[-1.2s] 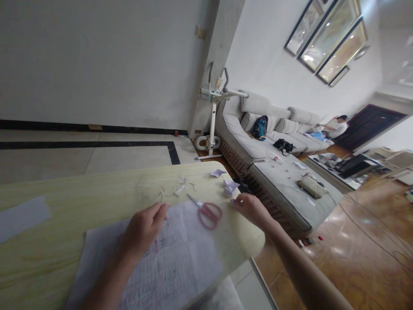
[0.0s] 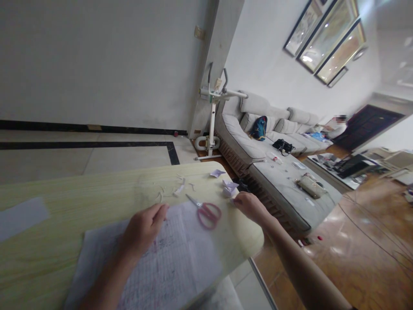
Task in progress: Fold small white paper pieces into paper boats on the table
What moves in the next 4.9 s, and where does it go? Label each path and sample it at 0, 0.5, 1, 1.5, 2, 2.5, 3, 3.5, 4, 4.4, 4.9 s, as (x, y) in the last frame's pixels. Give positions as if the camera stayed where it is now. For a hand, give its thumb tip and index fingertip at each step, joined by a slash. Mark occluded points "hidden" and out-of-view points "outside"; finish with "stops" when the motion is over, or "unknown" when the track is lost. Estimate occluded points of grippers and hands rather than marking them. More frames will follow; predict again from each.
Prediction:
small white paper boat: (234, 197) (236, 202) (208, 207) (175, 211) (175, 212) (178, 209) (180, 211) (179, 211) (173, 210) stops
left hand: (167, 208)/(165, 219) (167, 208)/(165, 220) (171, 209)/(174, 203) (168, 204)/(170, 203) (167, 203)/(169, 203) (168, 204)/(169, 202) (169, 208)/(174, 201) (172, 210)/(178, 202) (172, 209)/(178, 202) (172, 209)/(174, 204) (172, 207)/(175, 207)
right hand: (236, 202)/(237, 207) (235, 207)/(235, 206) (207, 211)/(205, 207) (173, 220)/(173, 205) (174, 219)/(170, 207) (177, 217)/(177, 196) (179, 215)/(172, 206) (179, 212)/(173, 212) (178, 211)/(173, 214) (178, 211)/(173, 207) (174, 213)/(172, 208)

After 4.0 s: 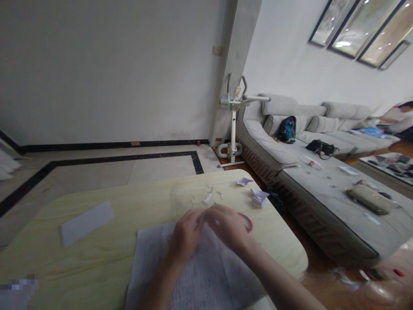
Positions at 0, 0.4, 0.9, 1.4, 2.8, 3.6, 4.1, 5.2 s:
small white paper boat: (206, 218) (205, 217) (206, 219) (215, 227) (214, 222) (213, 222) (212, 219) (208, 216)
left hand: (205, 217)/(210, 210) (205, 217)/(206, 212) (204, 215)/(207, 215) (210, 220)/(215, 218) (215, 224)/(217, 217) (211, 219)/(215, 215) (206, 222)/(210, 211) (203, 219)/(207, 209)
right hand: (210, 219)/(206, 221) (210, 219)/(205, 215) (207, 221)/(204, 216) (214, 234)/(210, 221) (220, 231)/(214, 226) (218, 229)/(213, 221) (214, 222)/(214, 211) (215, 222)/(208, 213)

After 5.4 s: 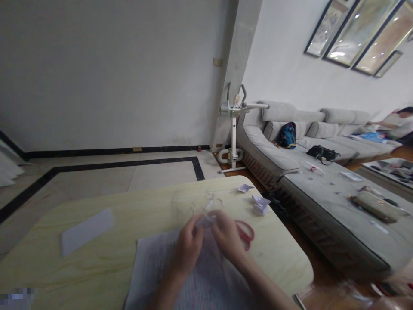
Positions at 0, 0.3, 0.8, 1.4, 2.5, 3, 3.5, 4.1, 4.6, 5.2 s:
small white paper boat: (206, 221) (199, 218) stops
right hand: (215, 226)/(208, 217) (208, 219)/(200, 208) (208, 221)/(200, 215) (208, 223)/(200, 216) (208, 224)/(201, 216) (207, 224)/(201, 211) (202, 222)/(199, 214) (205, 224)/(200, 211) (204, 225)/(200, 210) (207, 221)/(201, 217)

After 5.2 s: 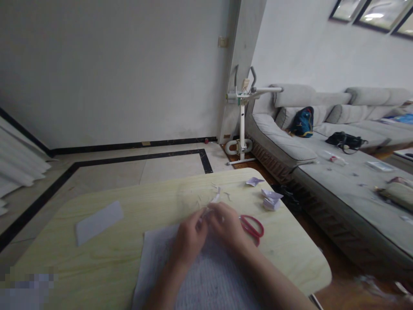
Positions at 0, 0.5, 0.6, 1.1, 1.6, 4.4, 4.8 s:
small white paper boat: (207, 213) (209, 213) (208, 213) (214, 209) (275, 223) hidden hidden
small white rectangular paper sheet: (99, 222) (99, 222) (99, 222) (99, 222) (99, 222) (100, 218) (111, 193)
right hand: (213, 216)/(207, 211) (214, 217)/(208, 210) (215, 216)/(208, 210) (220, 207)/(215, 204) (279, 219)/(273, 216) (111, 220)/(118, 221) (131, 184)/(135, 190)

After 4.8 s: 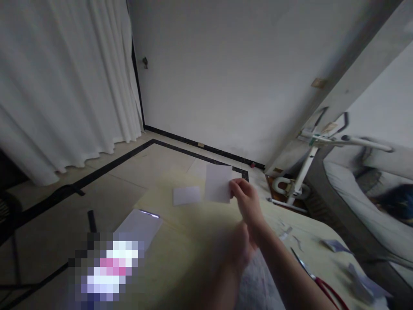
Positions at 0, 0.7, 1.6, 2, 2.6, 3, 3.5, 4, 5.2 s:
small white rectangular paper sheet: (218, 183) (273, 231) (279, 248) (281, 245) (276, 241) stops
left hand: (248, 214)/(260, 220) (258, 225)/(256, 227) (255, 217)/(261, 226) (272, 233)/(273, 232) (269, 229)/(263, 225) (266, 228)/(262, 229) (266, 230)/(262, 232) stops
right hand: (231, 183)/(229, 189) (281, 231)/(279, 238) (279, 236)/(275, 235) (284, 233)/(272, 227) (274, 232)/(269, 235) (271, 233)/(268, 239) stops

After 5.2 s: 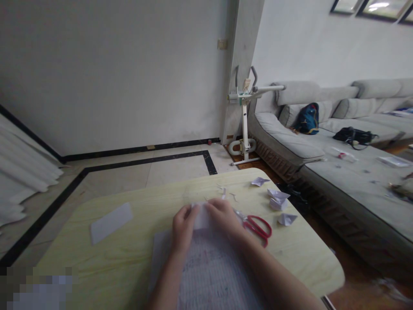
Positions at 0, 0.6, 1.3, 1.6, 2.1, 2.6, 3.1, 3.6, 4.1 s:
left hand: (199, 206)/(199, 210) (199, 206)/(199, 210) (199, 207)/(199, 211) (198, 206)/(198, 209) (195, 205)/(197, 207) (192, 206)/(196, 211) (190, 206)/(192, 209) (198, 209)/(196, 201) (198, 210)/(194, 203)

